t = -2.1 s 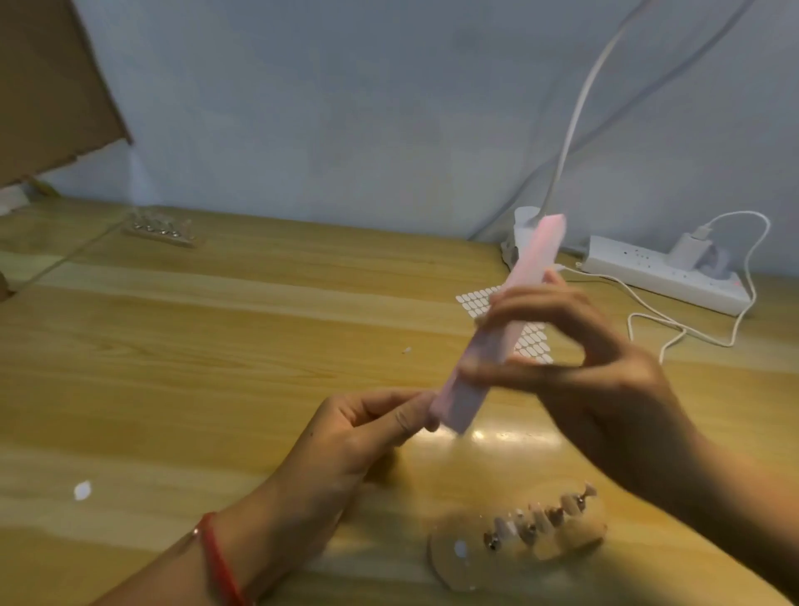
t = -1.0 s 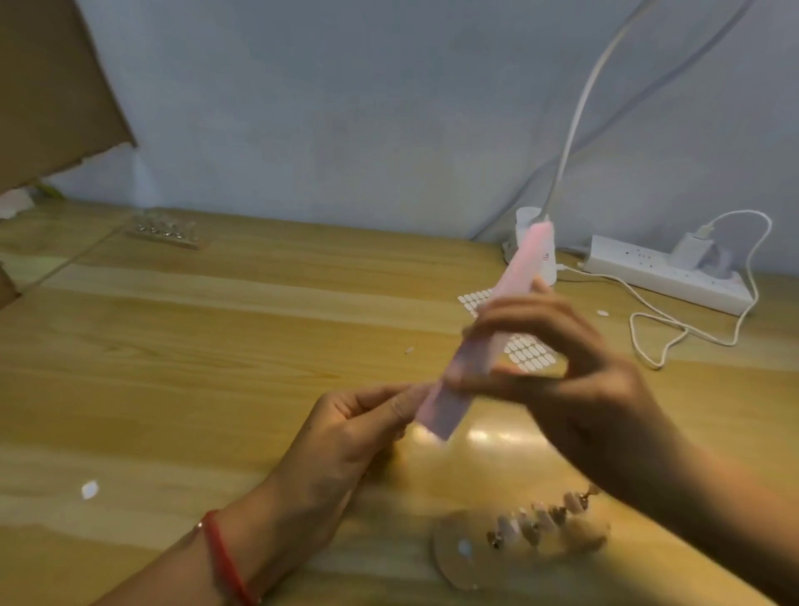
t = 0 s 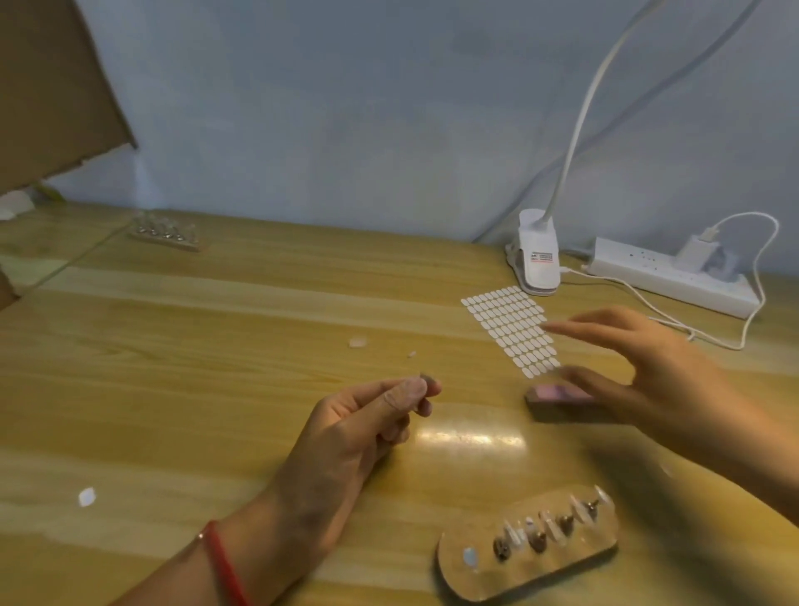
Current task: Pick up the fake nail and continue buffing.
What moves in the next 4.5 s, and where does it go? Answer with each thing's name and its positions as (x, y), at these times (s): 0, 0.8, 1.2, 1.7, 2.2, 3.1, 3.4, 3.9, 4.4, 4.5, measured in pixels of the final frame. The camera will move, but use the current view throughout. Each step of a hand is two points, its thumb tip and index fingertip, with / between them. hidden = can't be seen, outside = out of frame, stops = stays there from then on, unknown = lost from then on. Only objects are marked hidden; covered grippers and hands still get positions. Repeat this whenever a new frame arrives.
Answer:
pink nail buffer: (599, 394) (617, 392) stops
fake nail on metal holder: (424, 380) (437, 385) (457, 400) (452, 402) (452, 400) (450, 409) (452, 408) (451, 417) (466, 441) (471, 436)
left hand: (427, 397)/(445, 393) (432, 389)/(449, 388) (449, 417)/(466, 417) (449, 412)/(465, 415) (450, 411)/(463, 415) (460, 415)/(459, 403) (459, 429)/(463, 406) (460, 437)/(471, 415) (472, 440)/(484, 434) (495, 453)/(493, 427)
right hand: (557, 378)/(533, 327) (438, 353)/(420, 339) (470, 402)/(467, 375) (479, 409)/(472, 416) (470, 415)/(483, 428) (463, 422)/(479, 432) (471, 424)/(473, 431) (454, 436)/(445, 423) (450, 460)/(468, 372) (453, 453)/(476, 373)

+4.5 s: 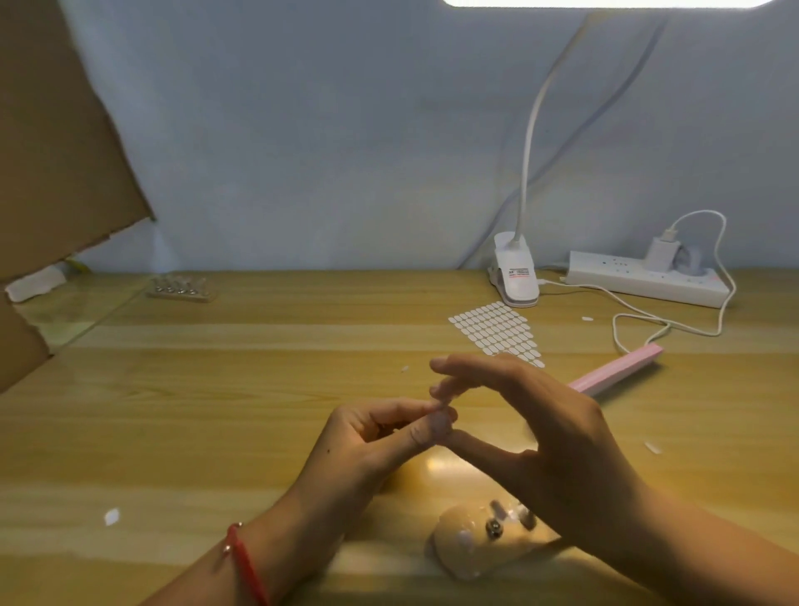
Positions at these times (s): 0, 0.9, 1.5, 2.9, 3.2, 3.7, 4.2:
fake nail on metal holder: (443, 412) (437, 420) (429, 397) (461, 431) (469, 445) (489, 480) (486, 445)
left hand: (463, 421)/(466, 406) (446, 427)/(468, 422) (433, 413)/(450, 396) (458, 441)/(466, 419) (467, 451)/(475, 432) (476, 472)/(491, 456) (476, 444)/(484, 424)
right hand: (433, 434)/(437, 353) (434, 448)/(449, 350) (442, 428)/(432, 362) (474, 437)/(453, 415) (476, 450)/(458, 436) (494, 490)/(482, 472) (474, 362)/(446, 367)

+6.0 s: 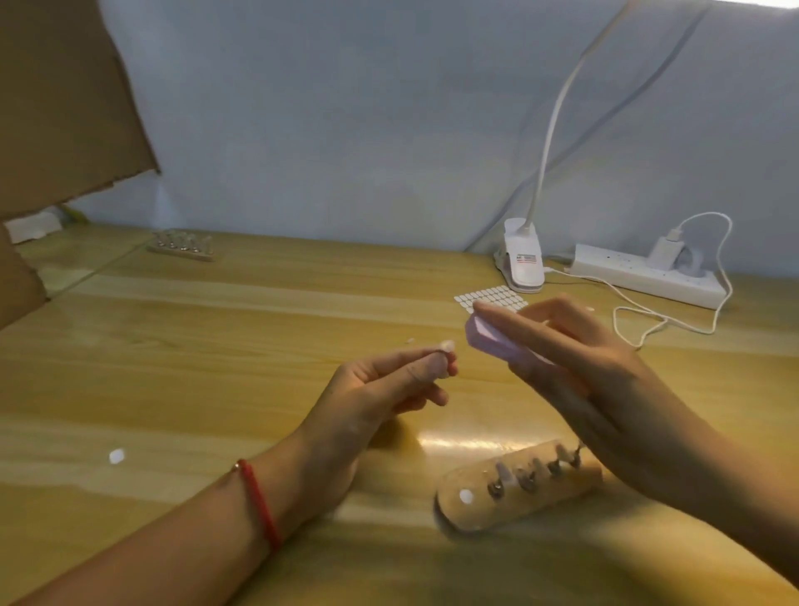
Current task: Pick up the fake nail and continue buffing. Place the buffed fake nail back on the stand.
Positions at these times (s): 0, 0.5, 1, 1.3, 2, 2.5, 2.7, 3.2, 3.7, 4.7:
pink nail buffer: (524, 354) (508, 271) (486, 297) (455, 363) (531, 326) (514, 368) (501, 351) (573, 374) (580, 379) (594, 389)
fake nail on metal holder: (447, 350) (450, 364) (448, 361) (448, 359) (446, 355) (437, 348) (433, 345) (425, 338) (455, 366) (464, 380)
left hand: (449, 368)/(467, 363) (441, 371)/(468, 374) (445, 375)/(468, 376) (454, 376)/(470, 372) (452, 371)/(466, 361) (456, 384)/(479, 390) (445, 363)/(466, 374) (428, 355)/(442, 339) (457, 383)/(469, 370) (463, 391)/(479, 387)
right hand: (520, 366)/(474, 304) (420, 109)/(384, 27) (471, 381)/(439, 331) (485, 362)/(445, 337) (532, 323)/(508, 284) (507, 390)/(463, 341) (486, 362)/(451, 326) (533, 374)/(506, 343) (477, 366)/(459, 351) (486, 388)/(474, 371)

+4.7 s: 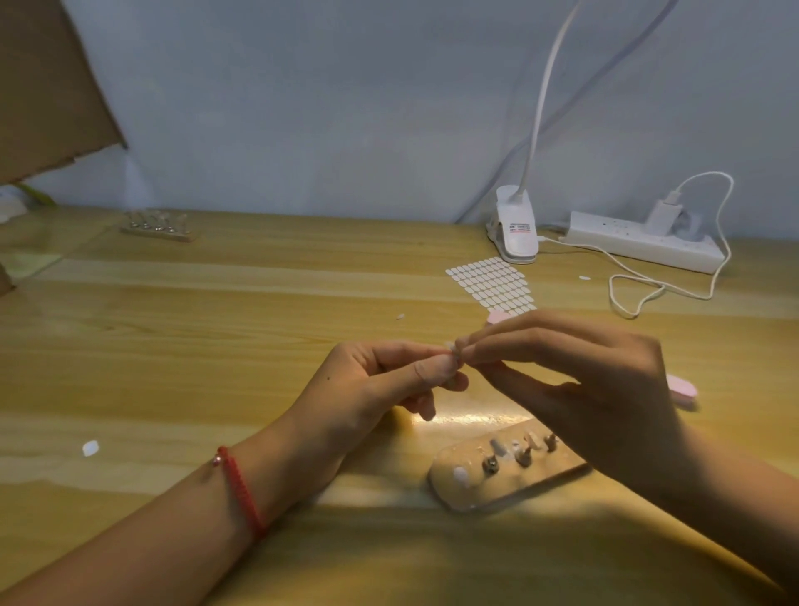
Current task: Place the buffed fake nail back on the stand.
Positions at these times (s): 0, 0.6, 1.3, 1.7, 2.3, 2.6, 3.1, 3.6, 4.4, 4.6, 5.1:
fake nail on metal holder: (454, 354) (458, 355) hidden hidden (467, 360) (467, 376) (460, 438) (423, 438) (439, 398) (439, 410) (445, 452)
left hand: (453, 366)/(471, 361) (460, 371)/(476, 370) (460, 379)/(466, 367) (433, 374)/(439, 408) (479, 376)/(466, 389) (469, 375)/(473, 393) (390, 368)/(382, 333) (386, 346)/(376, 320) (375, 331)/(360, 312) (373, 330)/(360, 312) (378, 330)/(363, 318)
right hand: (478, 361)/(465, 344) (466, 365)/(459, 324) (456, 385)/(429, 356) (456, 375)/(432, 341) (462, 380)/(451, 301) (465, 387)/(464, 286) (451, 460)/(405, 410) (463, 391)/(431, 363) (440, 410)/(408, 358) (431, 427)/(403, 371) (429, 465)/(411, 440)

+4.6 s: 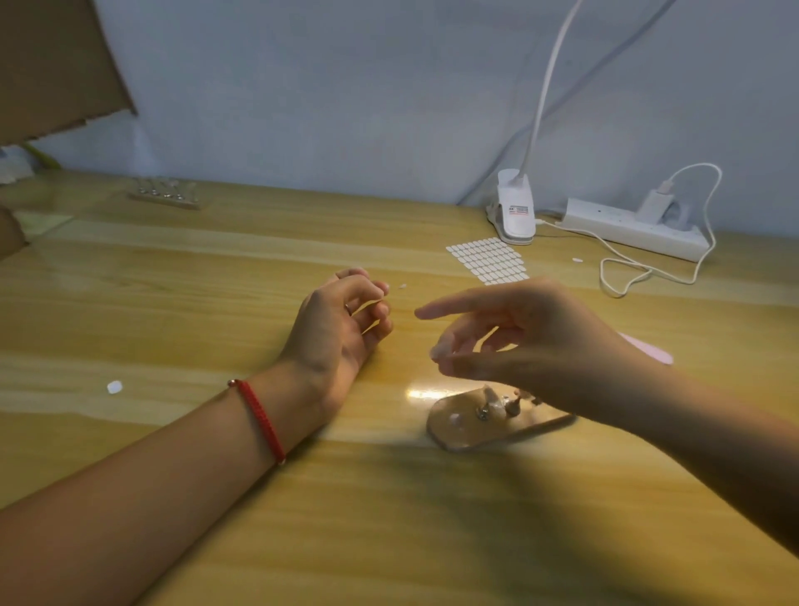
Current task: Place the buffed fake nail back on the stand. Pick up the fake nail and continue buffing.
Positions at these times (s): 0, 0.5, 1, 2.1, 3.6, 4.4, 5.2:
pink nail buffer: (578, 325) (578, 325) (578, 325) (578, 325) (490, 301) (511, 303) (486, 301)
fake nail on metal holder: (441, 356) (444, 396) (458, 409) stops
fake nail on metal holder: (484, 406) (484, 406) (484, 406) (450, 306) hidden hidden hidden
left hand: (380, 292)/(369, 273) (385, 291)/(373, 278) (385, 293)/(374, 277) (463, 314)/(473, 296) (465, 306)/(484, 309) (466, 296)/(479, 269) (488, 316)/(505, 295)
right hand: (433, 372)/(409, 322) (429, 406)/(414, 383) (458, 442)/(419, 368) (554, 343)/(531, 304) (526, 333)/(485, 291) (529, 334)/(492, 289) (520, 335)/(487, 288)

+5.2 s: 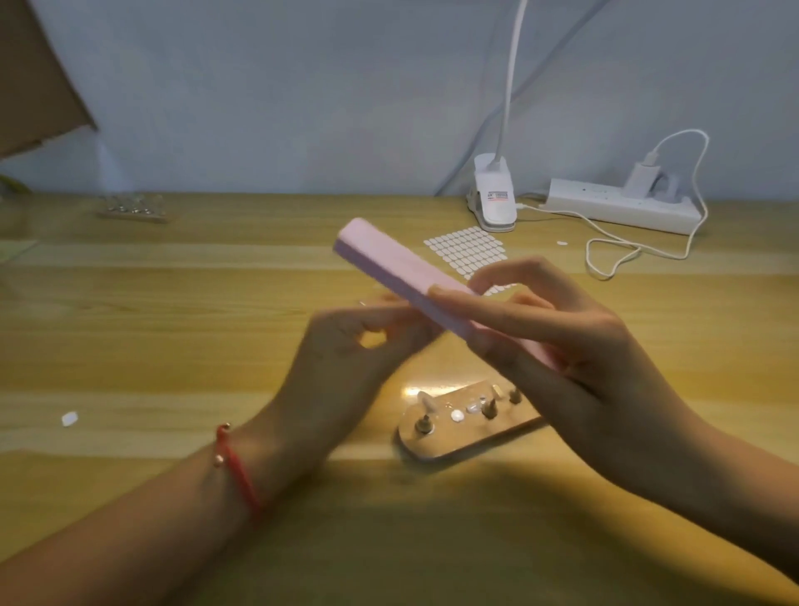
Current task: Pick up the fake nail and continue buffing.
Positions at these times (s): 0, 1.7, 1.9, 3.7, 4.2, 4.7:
pink nail buffer: (447, 299) (416, 313) (404, 342) hidden (461, 233) (458, 240)
left hand: (442, 317)/(461, 292) (415, 330)/(439, 330) (418, 335)/(437, 332) (410, 320)/(441, 310) (408, 309)/(427, 299) (405, 299)/(424, 308)
right hand: (479, 335)/(440, 286) (414, 343)/(357, 360) (433, 315)/(379, 315) unknown

